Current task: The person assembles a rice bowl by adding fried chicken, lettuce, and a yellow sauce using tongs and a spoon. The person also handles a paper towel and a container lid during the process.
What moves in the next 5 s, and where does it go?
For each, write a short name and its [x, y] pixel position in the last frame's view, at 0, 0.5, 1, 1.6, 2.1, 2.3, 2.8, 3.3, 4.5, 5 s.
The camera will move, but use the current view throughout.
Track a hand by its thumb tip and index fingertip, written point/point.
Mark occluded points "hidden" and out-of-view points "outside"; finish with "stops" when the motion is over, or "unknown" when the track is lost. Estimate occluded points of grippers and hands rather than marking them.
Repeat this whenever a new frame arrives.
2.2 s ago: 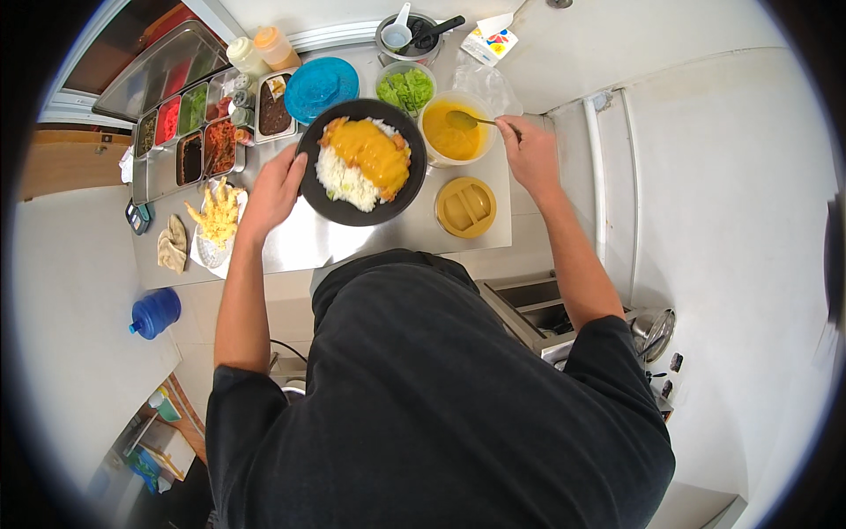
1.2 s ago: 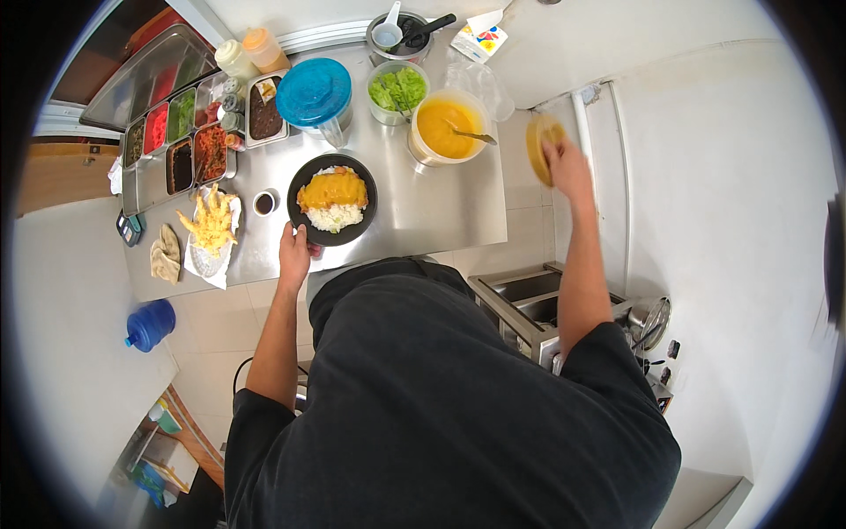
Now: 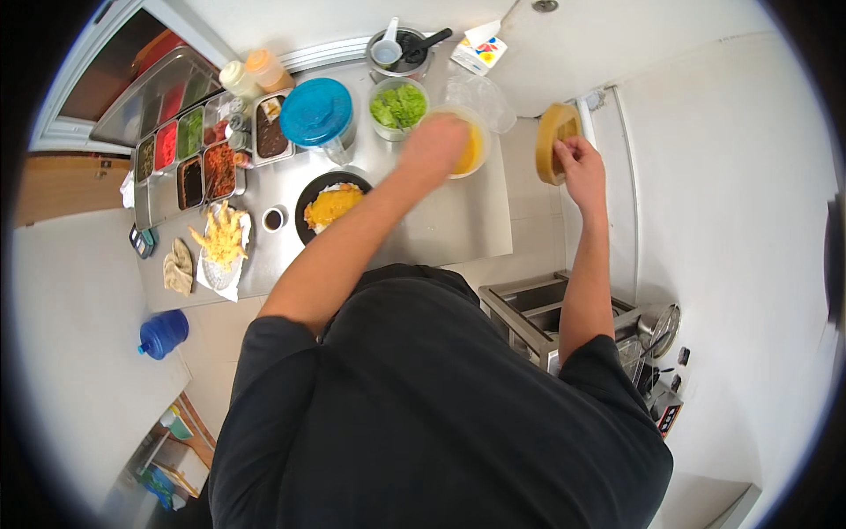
black bowl of rice and chicken: [333, 208] [333, 208] [333, 208] [333, 208] [333, 208] [333, 208] [320, 223] [271, 240] stops
yellow pitcher lid: [556, 143] [482, 132] [449, 138] [467, 129] [467, 98] stops
clear pitcher of yellow sauce: [461, 145] [461, 145] [461, 145] [451, 138] [453, 113] stops
dark seasoning shaker: [238, 122] [238, 122] [238, 122] [238, 122] [238, 122] [238, 122] [238, 122] [238, 122] [341, 229] [344, 223]
left hand: [459, 143]/[458, 141] [418, 149]/[414, 142] [430, 168]/[418, 168] [447, 145]/[446, 159] [463, 134]/[461, 148] [380, 213]/[374, 211] [318, 240]/[327, 242] [285, 302]/[290, 294] [290, 287]/[292, 277] [292, 287]/[293, 278]
right hand: [556, 142]/[561, 150] [489, 134]/[498, 127] [454, 140]/[460, 129] [501, 103]/[507, 109] [530, 83]/[525, 93] [517, 150]/[511, 155] [387, 172]/[374, 179] [251, 135]/[266, 118] [333, 219]/[348, 199] [335, 226]/[346, 201]

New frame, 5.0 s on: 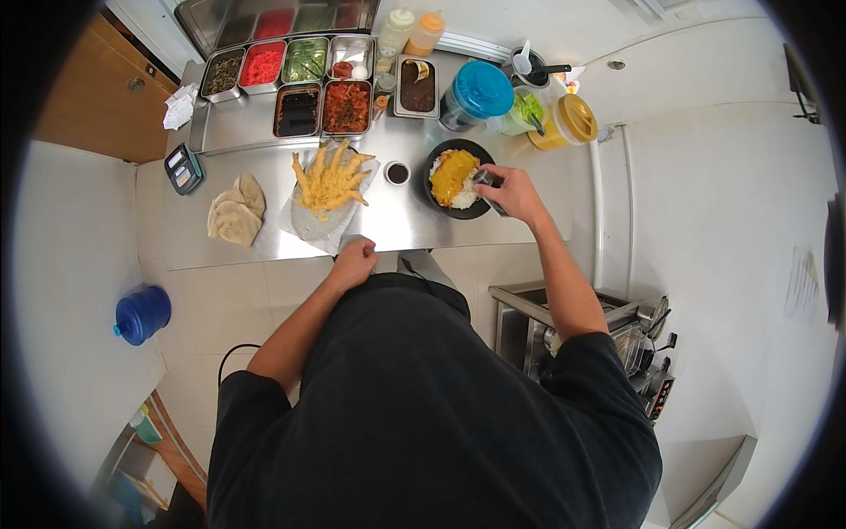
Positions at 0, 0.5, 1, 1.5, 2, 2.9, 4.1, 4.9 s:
black bowl of rice and chicken: [459, 179] [459, 179] [459, 179] [459, 179] [459, 179] [474, 173] [468, 180] [476, 178]
dark seasoning shaker: [490, 186] [500, 183] [505, 174] [471, 74] [394, 58] [388, 69] stops
left hand: [376, 255]/[371, 247] [375, 253]/[372, 246] [375, 252]/[371, 245] [375, 252]/[371, 246] [372, 255]/[369, 248] [425, 216]/[412, 208] [435, 210]/[423, 205] [442, 205]/[438, 203]
right hand: [479, 188]/[484, 171] [490, 182]/[494, 165] [494, 183]/[497, 164] [452, 82]/[468, 65] [381, 58]/[404, 55] [523, 124]/[523, 123] [536, 116]/[537, 117] [539, 126]/[544, 133]

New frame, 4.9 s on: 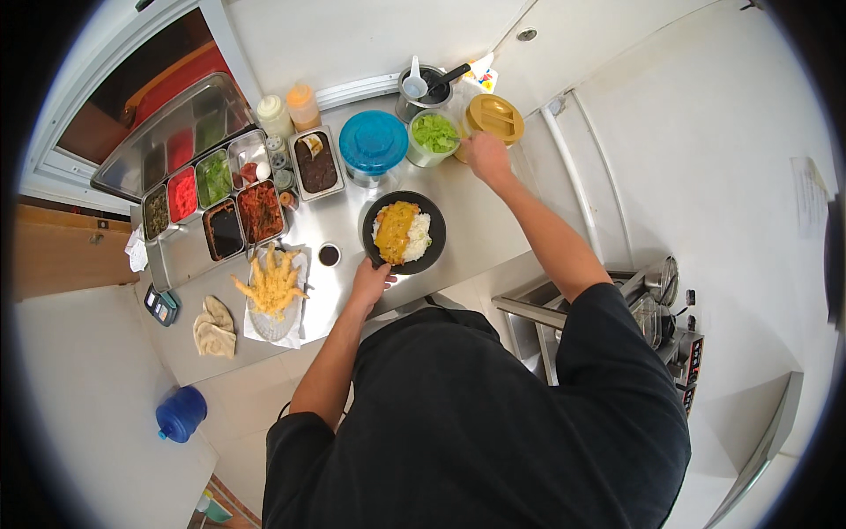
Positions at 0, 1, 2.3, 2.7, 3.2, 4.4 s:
metal tongs: [453, 139] [500, 186] [443, 232] [453, 234] [456, 144] [470, 225]
bunch of lettuce leaves: [438, 136] [461, 177] [423, 242] stops
bunch of lettuce leaves: hidden hidden hidden hidden [436, 136] [433, 228]
left hand: [388, 264]/[386, 261] [387, 268]/[385, 268] [383, 309]/[378, 304] [377, 311]/[374, 307] [373, 302]/[369, 298] [357, 315]/[354, 312]
right hand: [461, 143]/[471, 146] [511, 191]/[515, 193] [456, 234]/[464, 227] [465, 238]/[472, 231] [466, 156]/[475, 156] [498, 226]/[495, 226]

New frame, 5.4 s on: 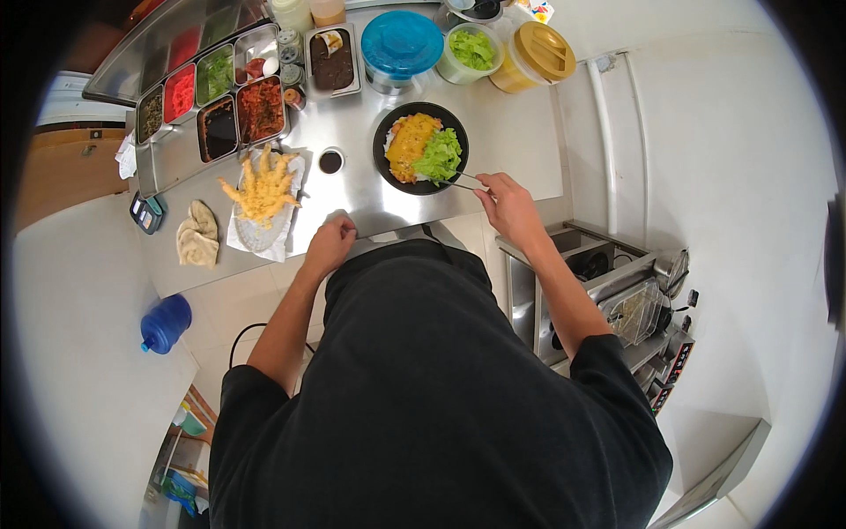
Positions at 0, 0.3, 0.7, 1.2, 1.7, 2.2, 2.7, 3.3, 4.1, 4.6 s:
metal tongs: [461, 180] [459, 175] [461, 185] [481, 60] [467, 61] stops
small cup of dark sauce: [330, 161] [330, 161] [330, 161] [330, 161] [328, 149] [286, 207] [268, 226] [263, 230] stops
orange squeeze bottle: [326, 11] [326, 11] [326, 11] [326, 11] [326, 11] [321, 1] [331, 2] outside [508, 166] [486, 182]
left hand: [353, 233]/[350, 230] [360, 225]/[356, 222] [363, 226]/[359, 222] [343, 192]/[336, 174] [333, 166]/[333, 158] [288, 224]/[284, 206] [268, 233]/[264, 227] [273, 234]/[256, 224] [394, 152]/[381, 150] [367, 155]/[367, 152]
right hand: [478, 194]/[479, 181] [476, 187]/[476, 174] [476, 193]/[476, 181] [479, 63]/[496, 61] [481, 86]/[491, 72] [318, 23]/[339, 3] outside [327, 5]/outside [493, 162]/[504, 135] [473, 193]/[482, 167]

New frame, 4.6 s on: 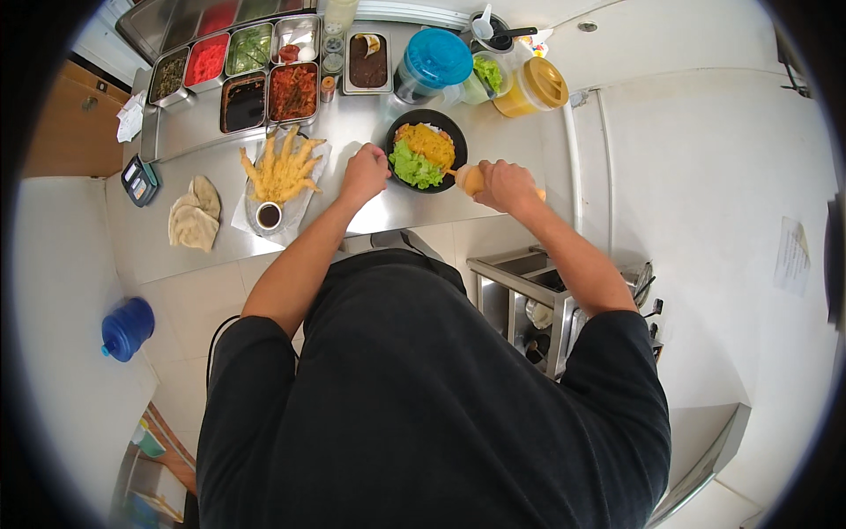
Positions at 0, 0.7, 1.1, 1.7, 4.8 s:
orange squeeze bottle: [497, 185] [477, 179] [466, 173] [457, 196] [387, 5]
left hand: [383, 156]/[380, 154] [392, 174]/[391, 161] [398, 177]/[393, 166] [394, 184]/[393, 174] unknown
right hand: [481, 197]/[488, 175] [458, 194]/[471, 173] [446, 189]/[460, 167] [440, 195]/[450, 176] [329, 300]/[324, 286]

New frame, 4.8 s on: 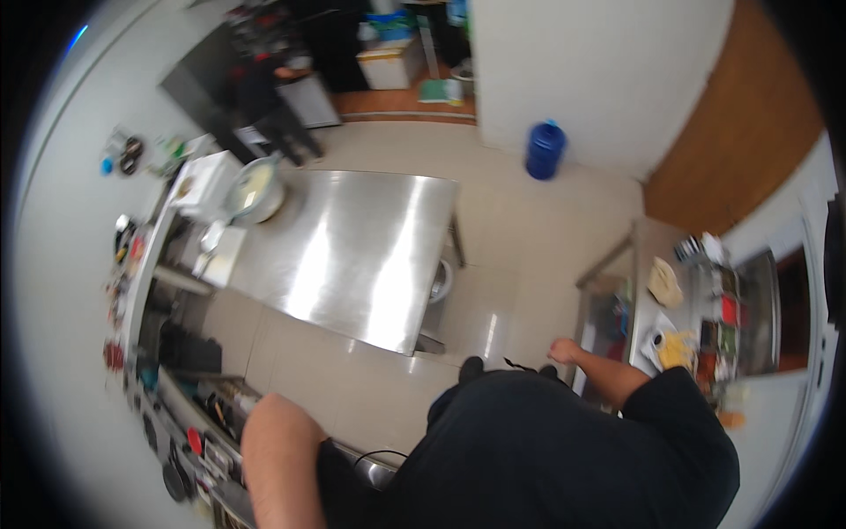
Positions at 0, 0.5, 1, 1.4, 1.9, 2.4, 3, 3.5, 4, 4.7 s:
black bowl of rice and chicken: hidden [654, 447] [654, 447] [654, 447] [656, 425] [660, 426] [660, 426] [660, 426] [655, 425] [650, 425]
glass shaker of green herbs: [713, 389] [713, 389] [713, 389] [713, 389] [713, 389] [709, 396] [704, 404] [677, 433] [650, 444] [658, 445]
right hand: [546, 357]/[554, 358] [553, 371]/[559, 367] [624, 406]/[626, 403] [650, 480]/[638, 479] [667, 444]/[664, 444] [695, 387]/[704, 384] [709, 409]/[720, 395] [676, 428]/[685, 434] [658, 447]/[660, 449] [665, 445]/[667, 447]

